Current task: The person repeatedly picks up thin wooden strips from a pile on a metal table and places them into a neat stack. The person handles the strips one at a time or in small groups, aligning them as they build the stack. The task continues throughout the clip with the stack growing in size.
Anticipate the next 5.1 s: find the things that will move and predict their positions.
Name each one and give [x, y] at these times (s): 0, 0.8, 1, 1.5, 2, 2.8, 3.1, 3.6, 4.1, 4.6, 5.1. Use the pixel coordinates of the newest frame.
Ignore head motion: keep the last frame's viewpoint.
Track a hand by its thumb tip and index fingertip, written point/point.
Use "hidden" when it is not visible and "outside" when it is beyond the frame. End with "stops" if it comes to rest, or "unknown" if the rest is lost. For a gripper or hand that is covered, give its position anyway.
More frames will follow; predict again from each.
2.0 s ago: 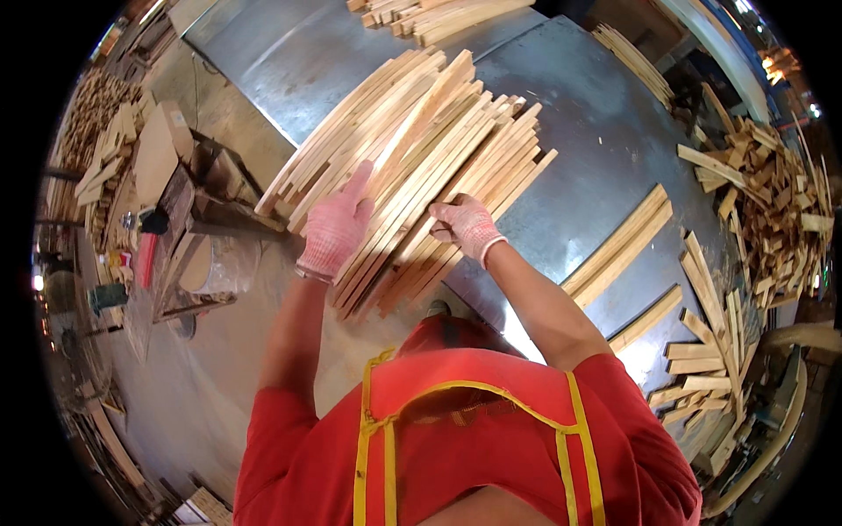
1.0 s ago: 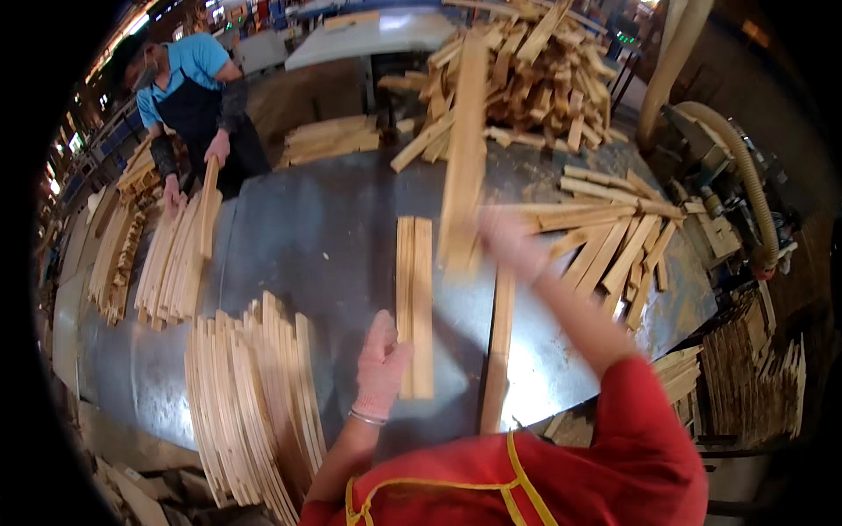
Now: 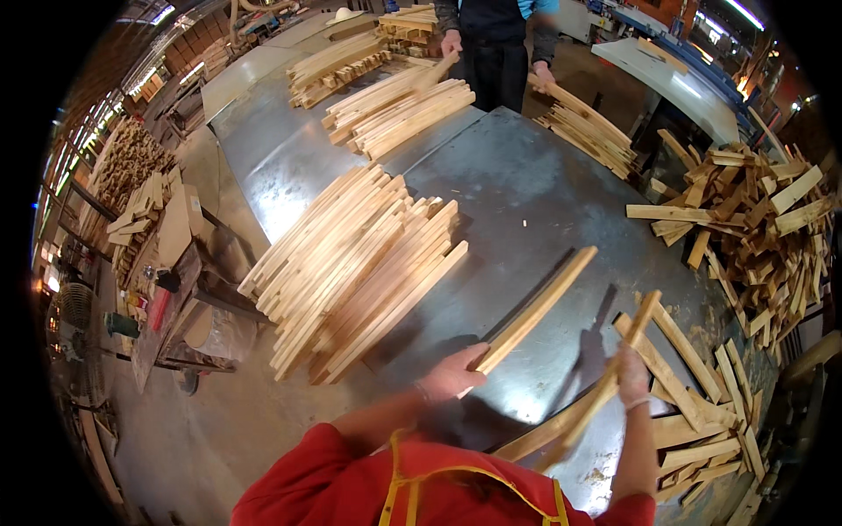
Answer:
pair of wooden strips: [530, 318] [422, 306] [417, 308] hidden hidden hidden hidden hidden hidden hidden hidden
wooden strip: [546, 431] [563, 420] [555, 399] [516, 367] [478, 329] hidden hidden hidden hidden hidden hidden
wooden strip: [605, 381] [668, 372] [668, 372] [668, 372] hidden hidden hidden hidden hidden hidden hidden
pair of wooden strips: hidden hidden hidden [659, 369] [615, 361] [496, 363] [478, 353] [418, 302] hidden hidden hidden
wooden strip: hidden hidden hidden hidden hidden hidden hidden [683, 474] [695, 445] [699, 449] [707, 446]
knotty wooden strip: hidden hidden hidden hidden hidden hidden hidden [671, 419] [671, 419] [632, 417] [526, 405]
left hand: [484, 380]/[487, 347] [408, 373]/[412, 339] [475, 407]/[487, 369] [497, 396]/[503, 366] [459, 367]/[459, 341] [347, 319]/[349, 295] [417, 352]/[410, 324] [397, 343]/[397, 308] [592, 403]/[619, 380] [541, 412]/[554, 394] [440, 434]/[438, 429]
right hand: [622, 349]/[616, 349] [586, 369]/[606, 366] [563, 391]/[581, 386] [668, 400]/[687, 387] [615, 423]/[638, 396] [482, 376]/[491, 365] [441, 389]/[443, 384] [612, 424]/[619, 417] [654, 464]/[672, 454] [690, 456]/[700, 440] [607, 383]/[604, 382]

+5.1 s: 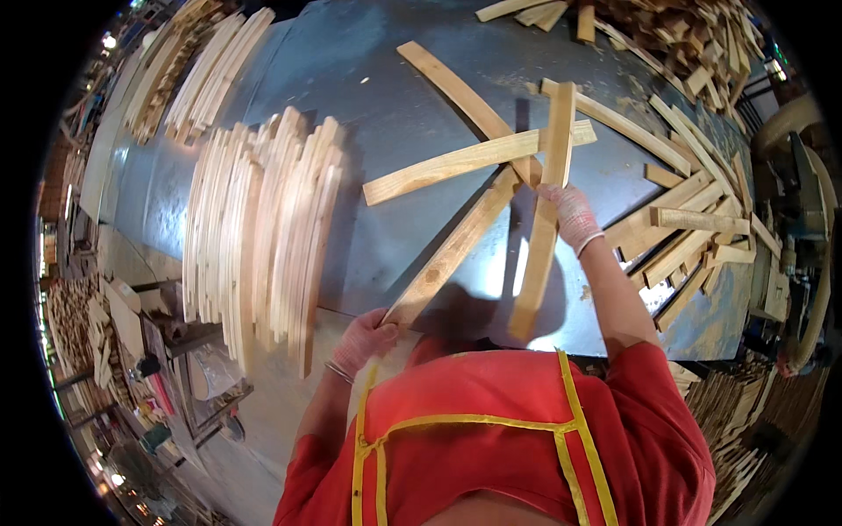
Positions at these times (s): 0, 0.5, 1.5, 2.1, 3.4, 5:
knotty wooden strip: [454, 250] [432, 253] [432, 253] [432, 253] [420, 243] [426, 216]
wooden strip: [546, 210] [530, 192] [330, 226] hidden hidden hidden
pale wooden strip: [480, 158] [480, 158] [467, 154] [379, 240] [263, 245] hidden
wooden strip: [471, 108] [471, 108] [451, 124] [380, 193] hidden hidden
left hand: [399, 324]/[398, 320] [462, 305]/[437, 253] [320, 289]/[305, 265] [381, 274]/[377, 255] [252, 317]/[235, 299] [429, 284]/[418, 255]
right hand: [542, 187]/[541, 188] [526, 168]/[525, 173] [452, 175]/[472, 144] [485, 241]/[482, 219] [431, 216]/[431, 214] [445, 269]/[453, 237]

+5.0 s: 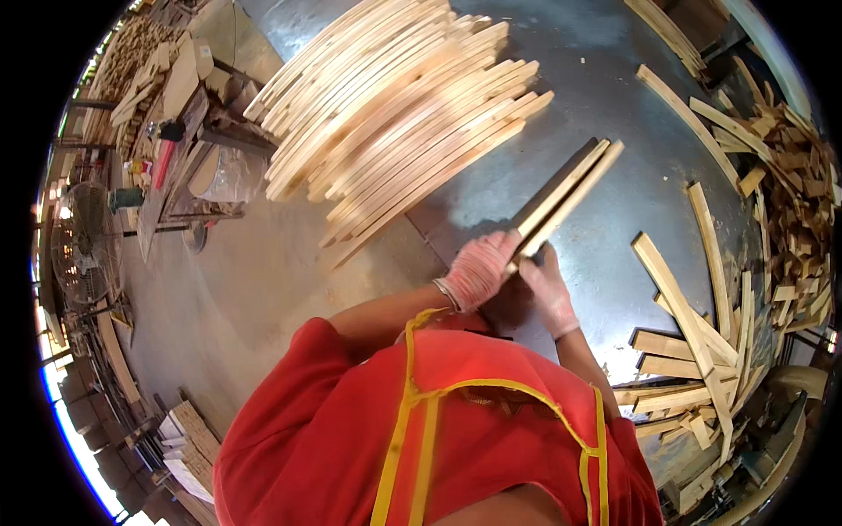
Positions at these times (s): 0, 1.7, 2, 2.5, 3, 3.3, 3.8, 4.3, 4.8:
wooden strip: hidden [616, 240] [578, 241] [583, 258] [486, 181] [491, 172] [489, 202] [489, 202] [479, 197]
wooden strip: [684, 322] [684, 322] [684, 322] [666, 327] [584, 286] [604, 281] [688, 224] [688, 224] [599, 189]
wooden strip: hidden [725, 331] [725, 331] [725, 331] [725, 331] [725, 331] [644, 294] [567, 277] [567, 277]
wooden strip: hidden hidden hidden hidden hidden hidden [690, 258] [636, 268] [614, 212]
left hand: [502, 261]/[515, 231] [367, 130]/[368, 112] [381, 128]/[382, 96] [544, 228]/[563, 218] [410, 217]/[421, 193] [455, 252]/[468, 215] [540, 312]/[566, 289] [571, 284]/[582, 245] [468, 259]/[472, 217]
right hand: [525, 260]/[543, 239] [641, 277]/[656, 255] [618, 275]/[635, 254] [663, 327]/[671, 315] [590, 281]/[588, 278] [597, 292]/[599, 281] [728, 263]/[744, 256] [617, 284]/[624, 259] [587, 232]/[628, 219]

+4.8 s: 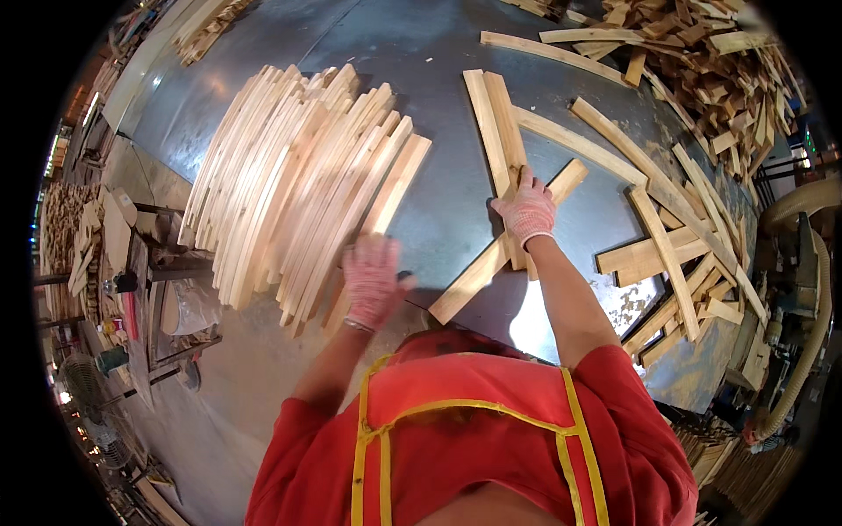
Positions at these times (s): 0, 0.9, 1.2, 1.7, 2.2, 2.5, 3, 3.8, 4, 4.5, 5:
wooden strip: [493, 158] [401, 212] [397, 219] [420, 185] hidden hidden hidden hidden hidden hidden hidden
wooden strip: [507, 243] [507, 243] [507, 243] [507, 243] [507, 243] [507, 243] [507, 243] [507, 243] [490, 235] [557, 166] [563, 185]
wooden strip: [513, 168] [405, 221] [396, 237] [429, 190] [414, 245] [418, 234] [423, 227] [383, 216] [385, 215] hidden hidden
wooden strip: [579, 142] [579, 142] [579, 142] [579, 142] [579, 142] [504, 153] [615, 151] hidden hidden hidden hidden
wooden strip: hidden [596, 139] [540, 125] [590, 110] stops
pair of wooden strips: hidden hidden hidden hidden hidden hidden hidden [608, 197] [608, 197] [608, 197] [581, 225]
left hand: [409, 278]/[392, 241] [407, 246]/[390, 228] [396, 255]/[378, 233] [423, 242]/[402, 203] [273, 238]/[253, 212] [421, 279]/[402, 243] [430, 254]/[414, 226] [402, 269]/[384, 237] [465, 308]/[454, 267] [545, 205]/[542, 169] [540, 262]/[537, 215]
right hand: [500, 199]/[531, 167] [586, 164]/[598, 134] [589, 170]/[595, 146] [551, 202]/[551, 186] [503, 214]/[499, 183] [514, 170]/[513, 143] [604, 149]/[624, 134] [412, 258]/[405, 220] [569, 249]/[592, 226] [627, 289]/[636, 268] [607, 201]/[634, 190]

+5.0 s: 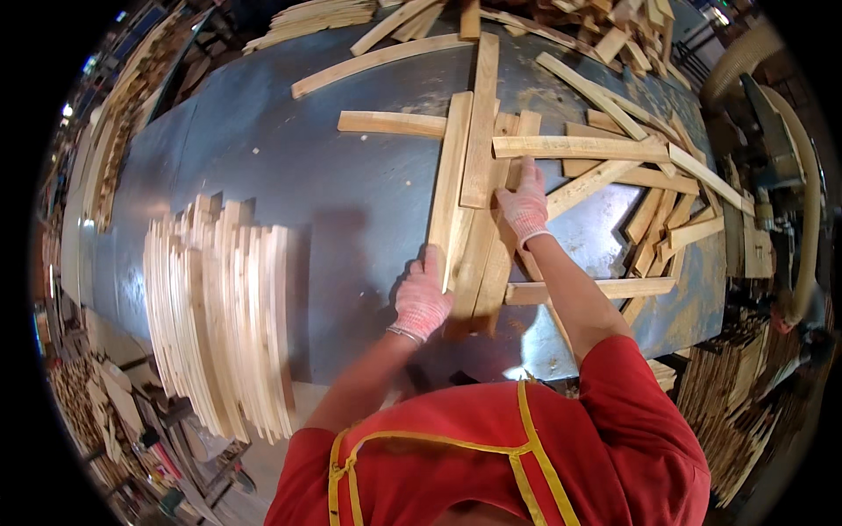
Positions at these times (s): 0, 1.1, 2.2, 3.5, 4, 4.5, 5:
wooden strip: [449, 191] [287, 305] hidden hidden hidden hidden hidden
wooden strip: [480, 121] [480, 121] [480, 121] [480, 121] [401, 225] [342, 269] hidden
pair of wooden strips: [471, 237] [447, 256] stops
wooden strip: [505, 224] [416, 226] [290, 309] hidden hidden hidden hidden
wooden strip: hidden [573, 146] [550, 196] [294, 295] hidden hidden hidden
wooden strip: [589, 289] [589, 289] [589, 289] [599, 197] [567, 206] [340, 285] [323, 295]
dark-edged wooden strip: [539, 279] [539, 279] [539, 279] [539, 279] [539, 279] [539, 279] [536, 295]
left hand: [447, 292]/[425, 246] [345, 341]/[317, 311] [426, 298]/[411, 267] [373, 276]/[344, 238] [411, 317]/[403, 283] [355, 395]/[327, 371] [380, 376]/[355, 344]
right hand: [497, 190]/[527, 160] [445, 219]/[432, 182] [598, 228]/[604, 190] [585, 195]/[596, 175] [577, 171]/[579, 167] [346, 333]/[357, 297] [534, 331]/[555, 298]

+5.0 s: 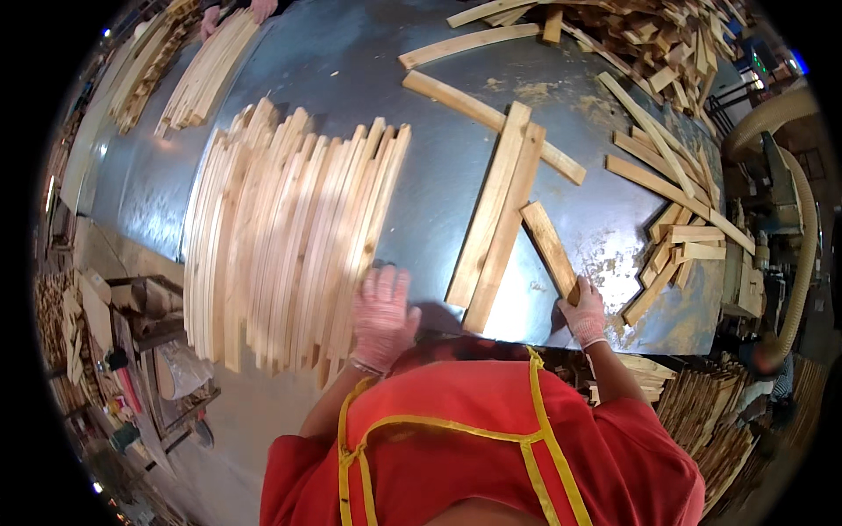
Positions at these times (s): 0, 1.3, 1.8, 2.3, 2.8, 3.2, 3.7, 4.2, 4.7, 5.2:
pair of wooden strips: [499, 217] [410, 236] [374, 241] hidden hidden hidden hidden hidden hidden hidden
dark-edged wooden strip: [563, 274] [484, 225] [408, 236] [410, 259] [410, 259] [410, 259] [394, 272] [366, 291] [367, 279] [321, 249]
wooden strip: [496, 120] [476, 199] [390, 239] [386, 249] [382, 259] [380, 267] [375, 275] [289, 256] hidden hidden
small bunch of wooden strips: hidden hidden hidden [356, 240] [351, 230] [317, 203] [232, 255] [234, 248] hidden hidden
left hand: [416, 314]/[402, 272] [423, 342]/[420, 316] [389, 332]/[364, 307] [373, 285]/[343, 268] [367, 254]/[346, 240] [326, 190]/[311, 178] [235, 273]/[215, 251] [251, 297]/[227, 275] [263, 309]/[244, 280] [255, 313]/[238, 290]
right hand: [559, 302]/[582, 277] [468, 228]/[484, 203] [414, 264]/[407, 257] [377, 138]/[375, 120] [362, 139]/[390, 130] [389, 258]/[421, 251] [371, 280]/[396, 258] [281, 267]/[301, 258] [374, 274]/[390, 239] [320, 242]/[333, 221]

